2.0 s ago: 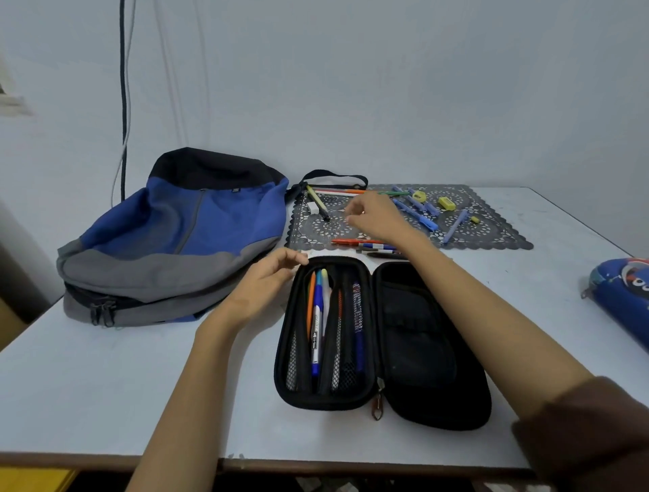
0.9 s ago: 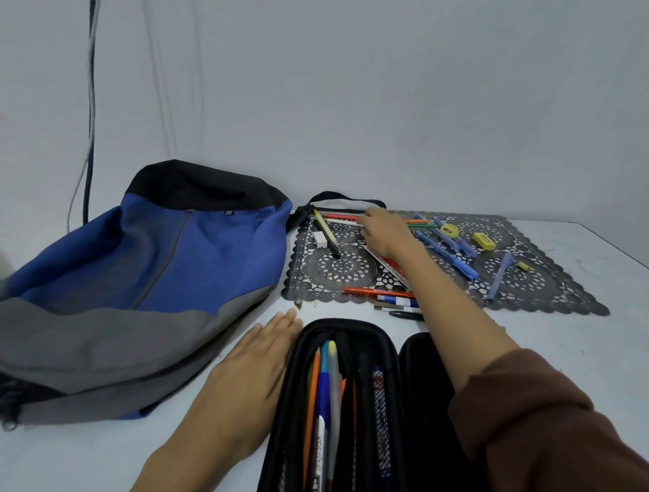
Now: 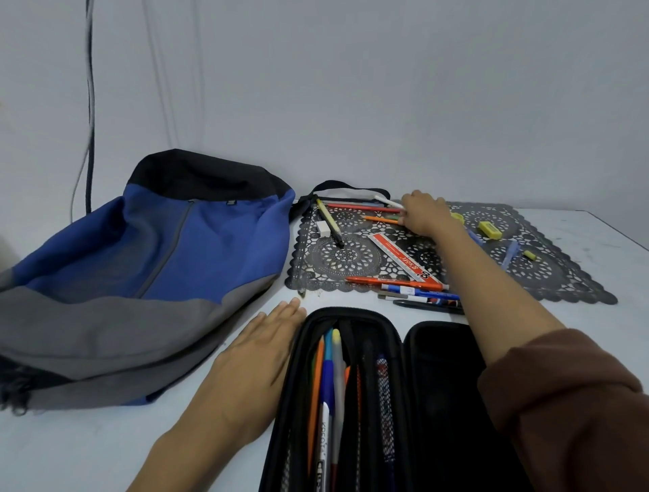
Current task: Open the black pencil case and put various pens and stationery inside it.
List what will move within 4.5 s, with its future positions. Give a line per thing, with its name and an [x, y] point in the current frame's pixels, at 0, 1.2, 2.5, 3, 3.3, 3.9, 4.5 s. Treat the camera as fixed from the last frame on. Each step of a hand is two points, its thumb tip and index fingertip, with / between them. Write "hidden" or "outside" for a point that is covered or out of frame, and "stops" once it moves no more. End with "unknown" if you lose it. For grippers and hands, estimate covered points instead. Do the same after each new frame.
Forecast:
bunch of colored pencils: [390, 211] [383, 196] [361, 177] [326, 212] [323, 221] [402, 202] [367, 203]
left hand: [290, 349]/[309, 296] [289, 348]/[309, 294] [291, 348]/[310, 293] [290, 346]/[311, 294] [291, 347]/[310, 293] [296, 352]/[310, 302] [332, 277]/[363, 264]
right hand: [400, 213]/[405, 204] [387, 208]/[392, 200] [352, 193]/[366, 196] [330, 225]/[337, 224] [329, 237]/[336, 230] [383, 205]/[387, 200] [323, 174]/[332, 201]

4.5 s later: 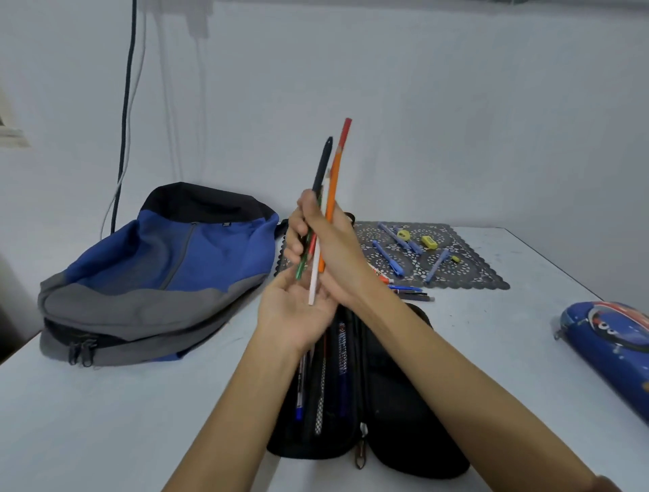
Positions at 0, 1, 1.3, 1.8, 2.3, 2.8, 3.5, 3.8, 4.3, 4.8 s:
bunch of colored pencils: [323, 215] [314, 246] [324, 241] [322, 287] [311, 308] [308, 326] [307, 345] [305, 349] [304, 353] [304, 357]
left hand: [305, 264]/[323, 252] [309, 273]/[329, 263] [294, 271]/[316, 259] [300, 321]/[295, 317] [284, 313]/[286, 323] [284, 313]/[287, 323] [288, 314]/[289, 324] [285, 311]/[287, 326] [287, 311]/[289, 324] [293, 311]/[292, 323]
right hand: [298, 199]/[303, 213] [294, 231]/[292, 226] [313, 202]/[313, 211] [314, 254]/[313, 259] [297, 275]/[293, 271] [312, 263]/[299, 272] [307, 279]/[299, 275] [318, 276]/[292, 281] [304, 277]/[290, 279] [296, 318]/[286, 281]

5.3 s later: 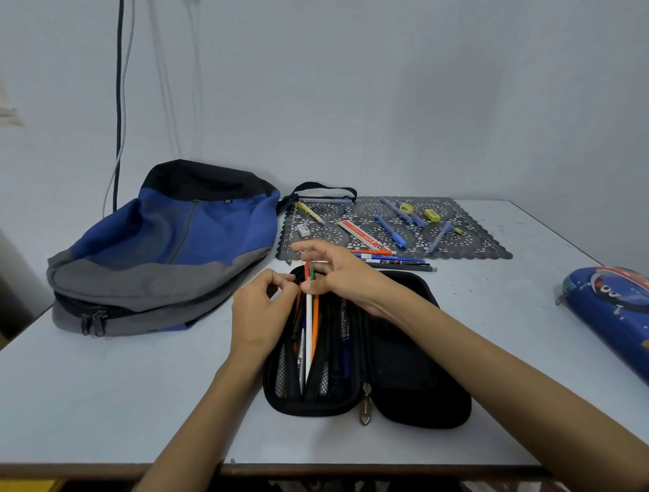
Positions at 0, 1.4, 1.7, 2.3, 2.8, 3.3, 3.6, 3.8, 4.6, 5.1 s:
left hand: [294, 281]/[296, 291] [301, 287]/[315, 269] [304, 287]/[316, 269] [319, 293]/[321, 279] [322, 306]/[326, 288] [317, 318]/[328, 297] [315, 318]/[319, 286] [321, 323]/[322, 287] [322, 313]/[322, 273] [324, 338]/[329, 280]
right hand: [302, 291]/[289, 247] [323, 301]/[312, 298] [325, 298]/[319, 296] [333, 285]/[325, 286] [334, 280]/[323, 282] [330, 282]/[320, 285] [330, 283]/[321, 285] [331, 283]/[322, 284] stops

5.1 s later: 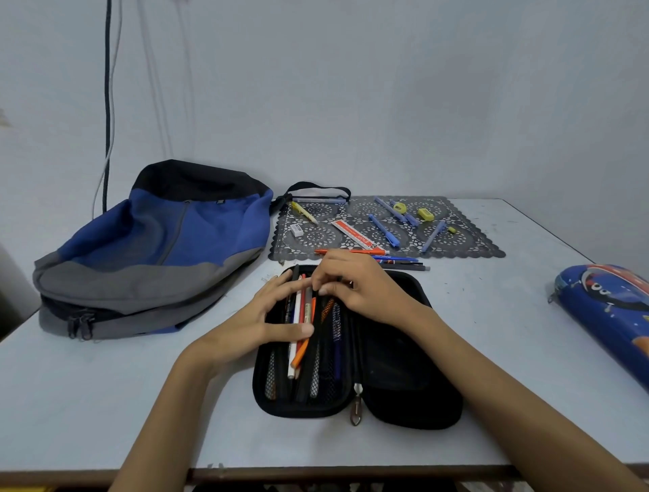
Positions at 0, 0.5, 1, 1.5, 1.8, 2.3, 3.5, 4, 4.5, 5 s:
left hand: [314, 339]/[320, 280] [312, 341]/[320, 278] [322, 337]/[318, 265] [292, 324]/[316, 292] [306, 311]/[311, 276] [305, 308]/[310, 273] [307, 312]/[312, 283] [306, 318]/[315, 287] [305, 308]/[300, 255] [294, 291]/[286, 262]
right hand: [322, 286]/[318, 287] [320, 284]/[316, 285] [317, 286]/[312, 287] [321, 287]/[317, 286] [321, 291]/[317, 288] [316, 286]/[311, 286] [322, 290]/[310, 291] [321, 281]/[309, 286] [318, 283]/[308, 285] [319, 285]/[301, 276]

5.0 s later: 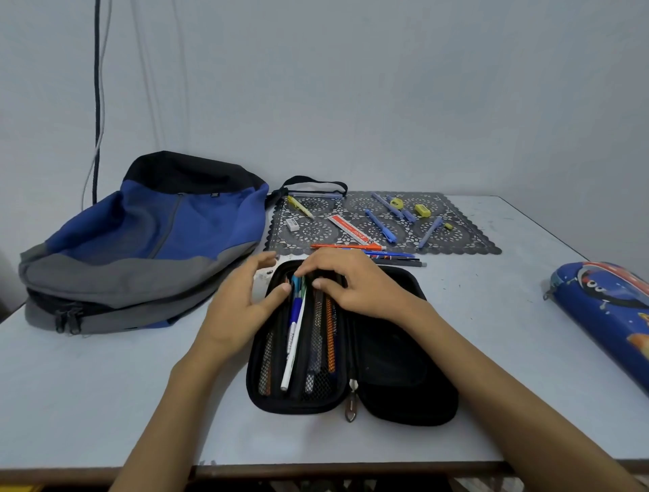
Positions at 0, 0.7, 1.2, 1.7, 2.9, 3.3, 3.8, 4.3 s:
black pencil case: [351, 342] [351, 342] [351, 342] [351, 342] [351, 342] [351, 342] [350, 341] [322, 345]
left hand: [290, 286]/[282, 256] [285, 284]/[288, 292] [305, 305]/[289, 282] [300, 286]/[293, 277] [288, 282]/[284, 292] [302, 304]/[297, 297] [336, 285]/[321, 250] [306, 298]/[300, 261]
right hand: [315, 280]/[297, 271] [314, 290]/[293, 286] [311, 302]/[303, 297] [310, 301]/[301, 296] [295, 305]/[293, 291] [305, 294]/[297, 292] [389, 266]/[384, 247] [362, 282]/[362, 262]

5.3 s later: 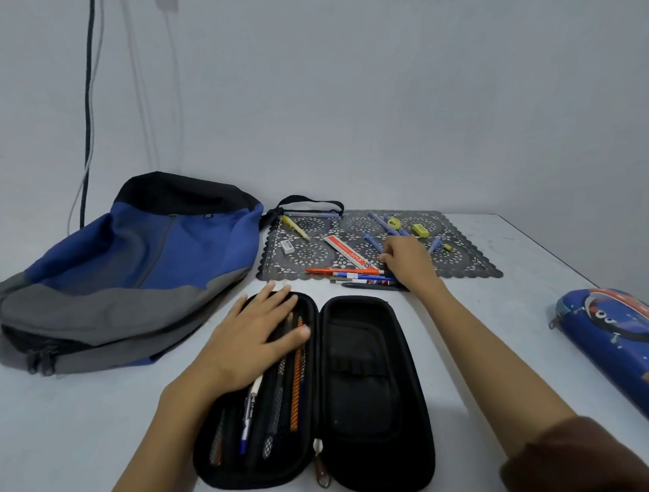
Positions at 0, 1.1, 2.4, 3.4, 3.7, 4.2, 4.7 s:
bunch of blue pens: [381, 243] [380, 225] [401, 225] [430, 228] [385, 218] [311, 215] [320, 221]
right hand: [384, 253]/[388, 259] [392, 235]/[396, 231] [410, 233]/[415, 236] [422, 225]/[424, 222] [373, 233]/[379, 220] [324, 224]/[320, 220] [332, 228]/[332, 224]

